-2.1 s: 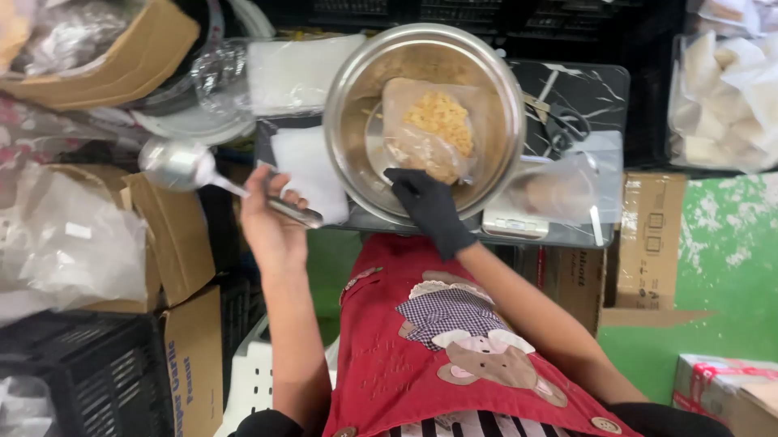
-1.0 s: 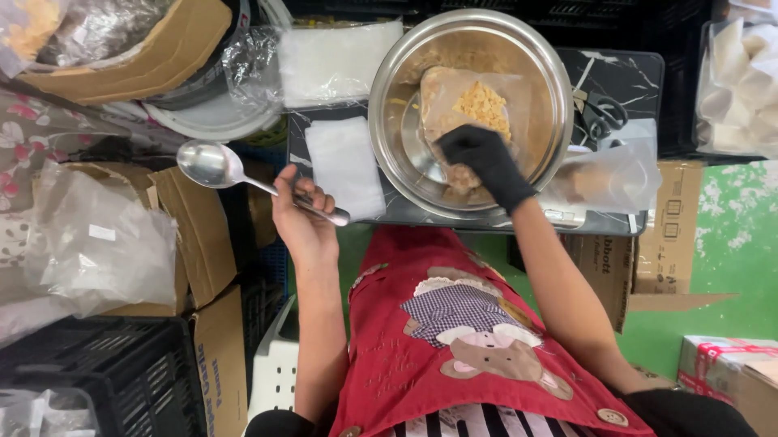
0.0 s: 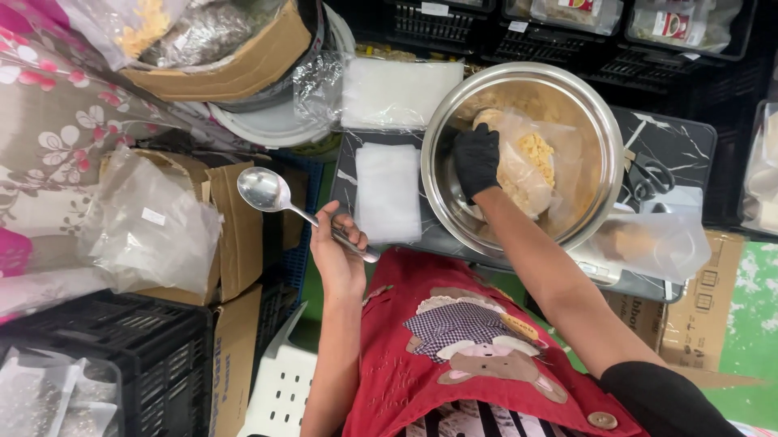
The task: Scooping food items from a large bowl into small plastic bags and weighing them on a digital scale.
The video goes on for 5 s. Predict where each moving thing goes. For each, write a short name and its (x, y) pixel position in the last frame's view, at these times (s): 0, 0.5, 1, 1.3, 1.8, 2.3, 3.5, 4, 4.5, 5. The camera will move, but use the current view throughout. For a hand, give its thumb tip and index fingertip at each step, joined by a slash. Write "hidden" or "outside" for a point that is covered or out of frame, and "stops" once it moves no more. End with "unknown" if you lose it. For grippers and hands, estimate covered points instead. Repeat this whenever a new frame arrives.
large steel serving spoon: (303, 214) (313, 209) (344, 198) (347, 200) (338, 203) (340, 206) (361, 204) (361, 205) (370, 198) (580, 182)
left hand: (323, 214)/(336, 205) (331, 210)/(345, 202) (362, 201)/(375, 193) (364, 202)/(377, 195) (355, 206)/(368, 197) (358, 208)/(371, 200) (380, 206)/(394, 201) (380, 204)/(393, 199) (390, 202)/(404, 199) (595, 275)/(568, 231)
right hand: (469, 144)/(465, 148) (480, 135)/(483, 133) (579, 161)/(583, 148) (471, 202)/(472, 198) (450, 196)/(464, 194) (451, 201)/(462, 196) (611, 138)/(603, 126) (602, 135)/(629, 143) (610, 147)/(619, 152) (582, 134)/(596, 122)

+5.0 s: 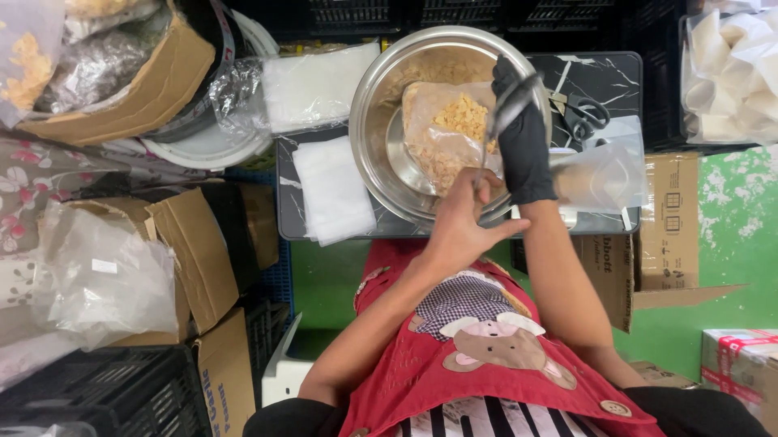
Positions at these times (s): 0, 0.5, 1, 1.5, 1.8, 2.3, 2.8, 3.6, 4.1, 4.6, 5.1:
large steel serving spoon: (489, 136) (532, 170) (506, 161) (447, 158) (492, 151) (686, 159) (685, 154) (633, 148) (532, 167) (508, 173) (509, 175)
clear bag of yellow flakes: (450, 131) (450, 131) (450, 131) (450, 131) (450, 131) (451, 126) (443, 127) (486, 131) (461, 135) (473, 140) (474, 135)
left hand: (523, 224)/(490, 187) (525, 226)/(515, 231) (520, 212)/(503, 224) (469, 160)/(490, 172) (523, 159)/(551, 157) (507, 152)/(498, 154) (464, 161)/(463, 162) (555, 169)/(542, 167) (475, 145)/(427, 150) (465, 182)/(436, 149) (462, 166)/(442, 152)
right hand: (492, 87)/(506, 72) (519, 79)/(495, 79) (538, 95)/(523, 79) (514, 181)/(501, 156) (528, 203)/(531, 170) (675, 235)/(680, 216) outside/(746, 201) (718, 197)/(692, 182) (567, 196)/(558, 184) (533, 199)/(534, 175) (545, 183)/(533, 171)

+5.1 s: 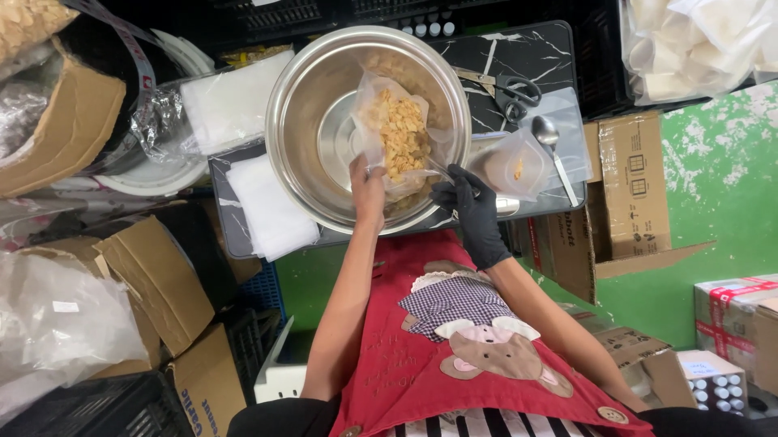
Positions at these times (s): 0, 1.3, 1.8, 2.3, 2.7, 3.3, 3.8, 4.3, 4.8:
large steel serving spoon: (438, 169) (431, 168) (433, 173) (439, 168) (432, 170) (426, 180) (416, 174) stops
left hand: (381, 169)/(365, 156) (370, 180)/(324, 173) (375, 138)/(375, 135) (351, 106)/(358, 97) (359, 101)/(383, 90) (391, 101)/(391, 96) (371, 84)/(370, 92) (322, 80)/(323, 81) (405, 170)/(405, 139)
right hand: (459, 178)/(450, 166) (464, 177)/(456, 171) (460, 180)/(449, 170) (467, 179)/(454, 173) (464, 181)/(452, 169) (428, 204)/(434, 185) (403, 98)/(408, 100) (426, 94)/(429, 95) (428, 134)/(416, 118)

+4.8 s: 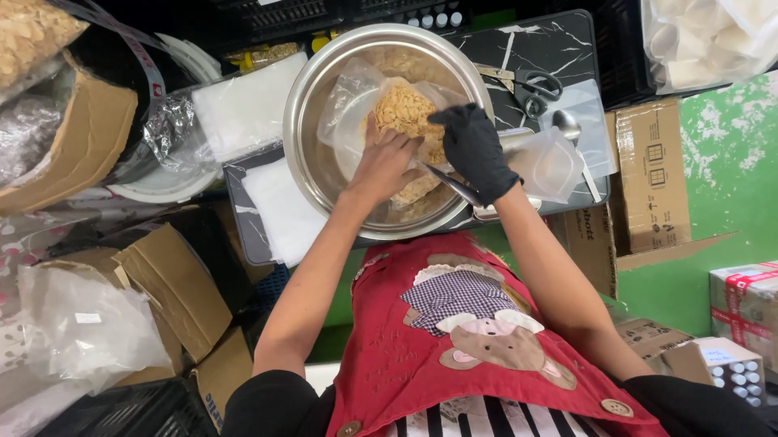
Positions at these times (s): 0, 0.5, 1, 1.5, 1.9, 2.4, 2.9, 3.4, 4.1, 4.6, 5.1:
clear bag of yellow flakes: (404, 124) (401, 130) (402, 131) (403, 132) (402, 134) (399, 141) (400, 143) (400, 144) (403, 152) (403, 144) (398, 142)
left hand: (421, 172)/(420, 140) (422, 169)/(420, 136) (419, 160)/(420, 150) (417, 160)/(426, 154) (405, 163)/(411, 158) (391, 207)/(393, 207) (381, 207)/(381, 212) (374, 208)/(373, 214) (364, 167)/(330, 179) (354, 180)/(346, 176) (364, 198)/(361, 189)
right hand: (444, 133)/(431, 117) (455, 174)/(452, 170) (453, 175)/(458, 172) (459, 174)/(463, 165) (457, 172)/(461, 163) (450, 172)/(456, 164) (454, 171)/(464, 163) (463, 163)/(471, 158) (374, 138)/(326, 123) (341, 132)/(347, 139) (335, 108)/(329, 115)

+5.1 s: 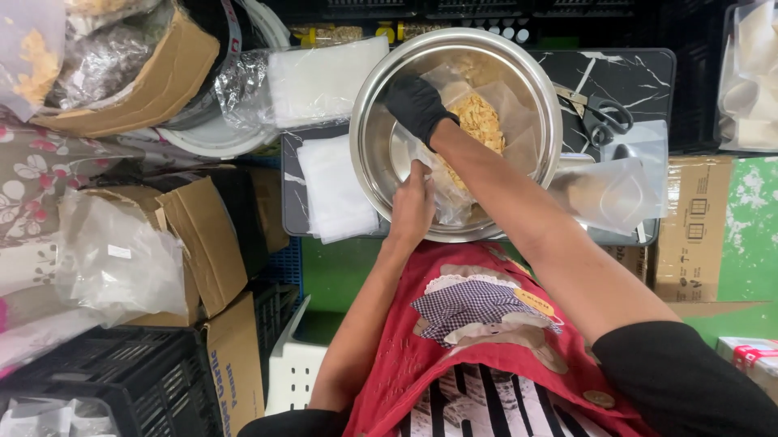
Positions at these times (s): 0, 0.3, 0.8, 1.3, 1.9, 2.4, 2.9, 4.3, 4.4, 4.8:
clear bag of yellow flakes: (469, 136) (461, 153) (470, 150) (463, 149) (468, 142) (475, 135) (465, 139) (472, 140) stops
left hand: (427, 183)/(426, 174) (439, 158)/(416, 153) (434, 141)/(420, 106) (433, 134)/(432, 111) (425, 156)/(412, 123) (444, 151)/(422, 160) (443, 163)/(422, 159) (445, 196)/(434, 173) (445, 193)/(436, 171) (453, 189)/(432, 173)
right hand: (409, 91)/(401, 96) (413, 117)/(383, 105) (463, 103)/(434, 89) (431, 106)/(434, 102) (465, 106)/(461, 78) (445, 212)/(445, 206) (415, 218)/(426, 214) (440, 231)/(450, 229) (439, 229)/(446, 226) (436, 228)/(442, 224)

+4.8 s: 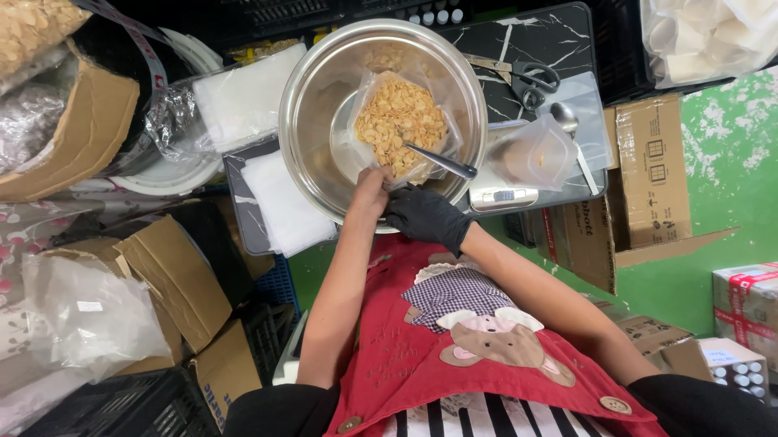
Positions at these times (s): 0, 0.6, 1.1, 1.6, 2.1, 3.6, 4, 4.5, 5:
large steel serving spoon: (425, 154) (426, 156) (431, 152) (452, 146) (503, 123) (507, 105) (457, 120) (454, 126) (444, 144)
plastic cup lined with a small clear bag: (536, 154) (536, 154) (536, 154) (536, 154) hidden (371, 112) (319, 155) (340, 159) (354, 160)
left hand: (399, 178)/(380, 166) (383, 160)/(345, 161) (389, 160)/(357, 153) (423, 219)/(424, 200) (547, 182)/(542, 137) (412, 129)/(330, 85) (355, 147)/(277, 133) (377, 157)/(302, 134) (388, 165)/(320, 132)
right hand: (383, 219)/(391, 214) (453, 181)/(446, 142) (421, 163)/(429, 139) (472, 157)/(466, 151) (529, 119)/(527, 125) (564, 134)/(548, 118) (472, 136)/(464, 118) (473, 144)/(467, 129) (470, 147)/(460, 143)

